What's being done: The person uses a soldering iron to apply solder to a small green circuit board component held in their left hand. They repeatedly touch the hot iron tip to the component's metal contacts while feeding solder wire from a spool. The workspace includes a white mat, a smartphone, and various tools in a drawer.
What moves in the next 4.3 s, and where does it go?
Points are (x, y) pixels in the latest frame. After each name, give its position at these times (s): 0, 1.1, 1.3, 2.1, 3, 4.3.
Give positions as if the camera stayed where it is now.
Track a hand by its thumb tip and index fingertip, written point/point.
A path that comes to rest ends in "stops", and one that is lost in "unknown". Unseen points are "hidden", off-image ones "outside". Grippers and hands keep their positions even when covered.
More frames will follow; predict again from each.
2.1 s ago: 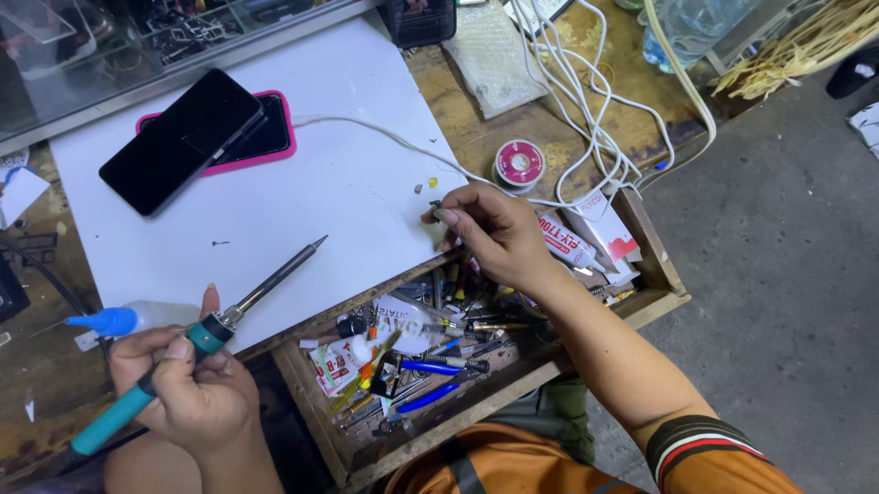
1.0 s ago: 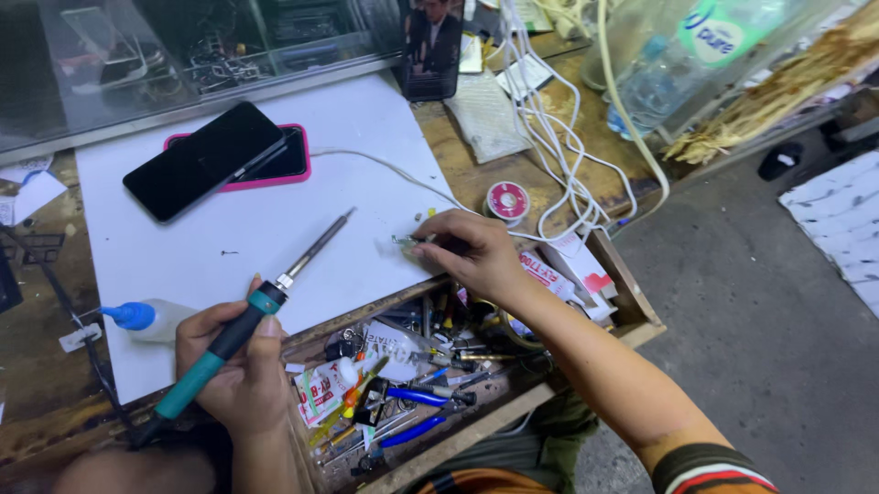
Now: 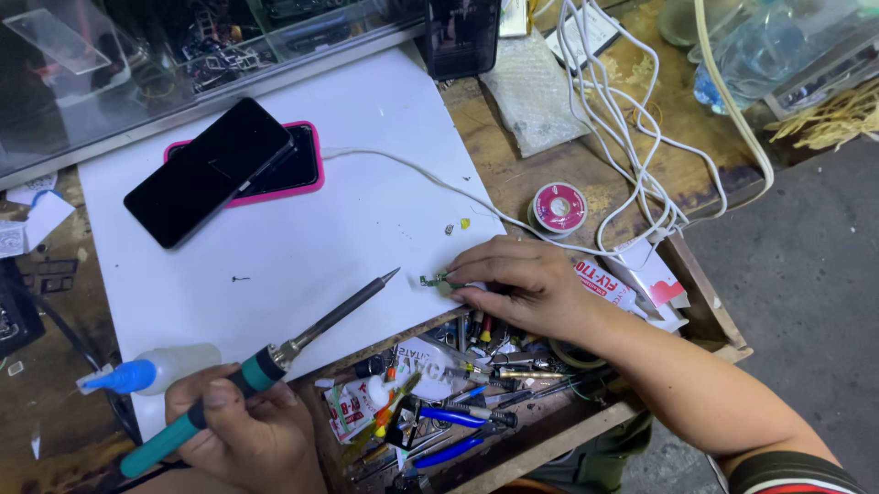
teal-handled soldering iron: (262, 369) (287, 383) (284, 394) (288, 391) (281, 392) (282, 415)
small green circuit board: (437, 281) (432, 292) (435, 289) (434, 290) (417, 291) (425, 299)
left hand: (212, 384)/(240, 381) (256, 368)/(229, 374) (245, 391)/(252, 386) (280, 386)/(279, 385) (252, 404)/(241, 392) (247, 421)/(237, 415)
right hand: (463, 299)/(455, 283) (459, 312)/(453, 297) (457, 311)/(454, 297) (456, 310)/(458, 297) (446, 303)/(440, 290) (450, 317)/(433, 290)

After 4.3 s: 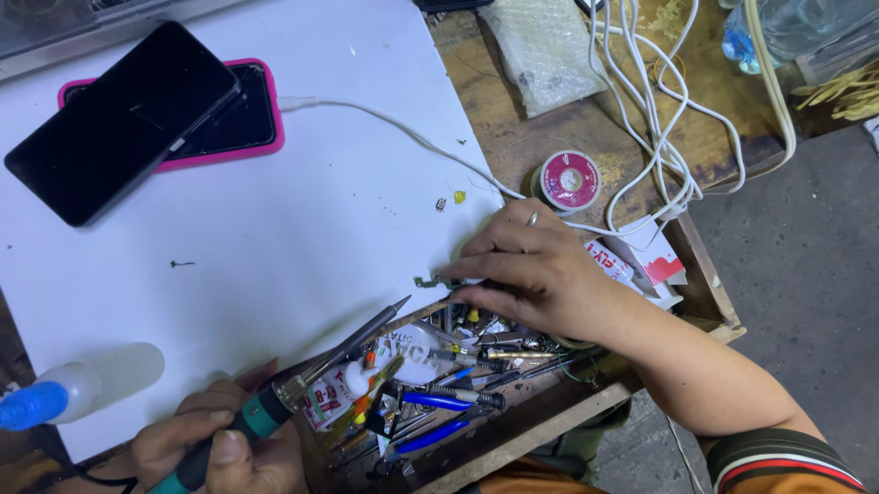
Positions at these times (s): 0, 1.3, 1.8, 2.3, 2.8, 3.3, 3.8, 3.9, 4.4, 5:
teal-handled soldering iron: (265, 412) (282, 408) (278, 407) (280, 403) (281, 403) (284, 407) (281, 418) (281, 418) (292, 413) (294, 410)
left hand: (223, 427)/(209, 415) (250, 429)/(226, 414) (246, 425)/(219, 404) (251, 424)/(223, 403) (253, 421)/(224, 401) (254, 419)/(230, 405) (256, 439)/(243, 416) (260, 441)/(246, 420) (278, 432)/(256, 415) (281, 433)/(263, 415)

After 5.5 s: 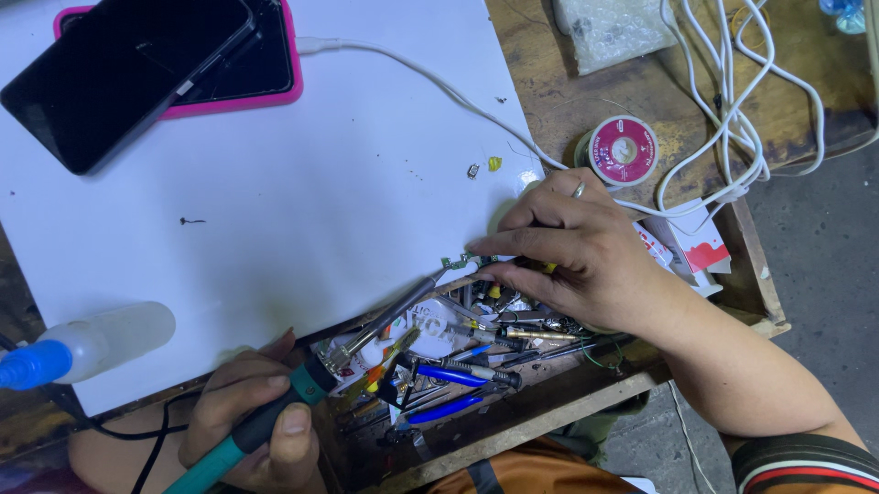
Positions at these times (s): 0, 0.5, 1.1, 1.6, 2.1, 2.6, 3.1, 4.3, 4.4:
teal-handled soldering iron: (312, 381) (310, 383) (299, 389) (288, 389) (291, 386) (289, 382) stops
left hand: (297, 404)/(274, 377) (295, 410)/(273, 381) (278, 412)/(261, 383) (263, 415)/(246, 381) (265, 412)/(250, 379) (265, 408)/(252, 380) stops

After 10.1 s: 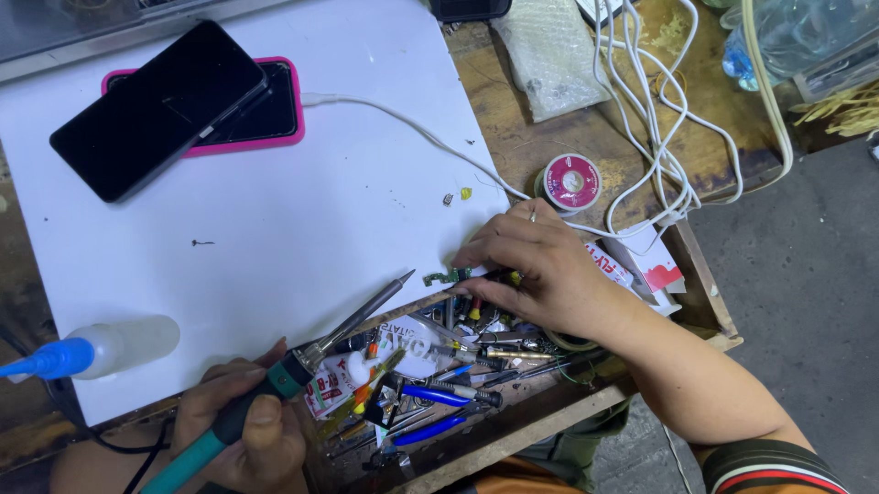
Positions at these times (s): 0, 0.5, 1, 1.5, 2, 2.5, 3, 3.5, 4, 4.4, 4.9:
small green circuit board: (445, 276) (442, 275) (443, 273) (441, 273) (442, 274) (446, 264) (431, 246) (431, 245) (455, 256) (453, 267) (448, 269)
right hand: (468, 294)/(462, 265) (466, 292)/(471, 264) (464, 293)/(468, 263) (463, 292)/(467, 262) (464, 294)/(465, 264) (470, 275)/(475, 261) (470, 289)/(466, 261) (471, 270)/(442, 244) (460, 282)/(451, 229) (468, 282)/(458, 254) (472, 291)/(459, 246)

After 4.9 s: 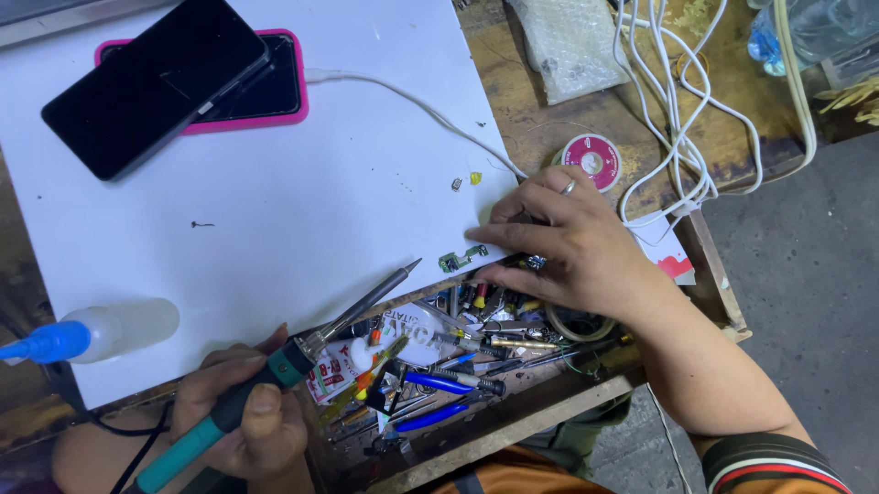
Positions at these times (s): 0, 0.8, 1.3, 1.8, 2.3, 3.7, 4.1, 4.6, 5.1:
teal-handled soldering iron: (288, 364) (292, 360) (300, 371) (313, 369) stops
left hand: (263, 385)/(254, 366) (264, 383)/(256, 365) (270, 389)/(260, 366) (288, 386)/(279, 368) (289, 386)/(282, 366) (294, 380)/(284, 363) stops
right hand: (485, 280)/(474, 233) (487, 279)/(477, 255) (488, 283)/(482, 259) (489, 282)/(480, 261) (489, 282)/(476, 262) (483, 291)/(462, 253) (478, 286)/(463, 261) stops

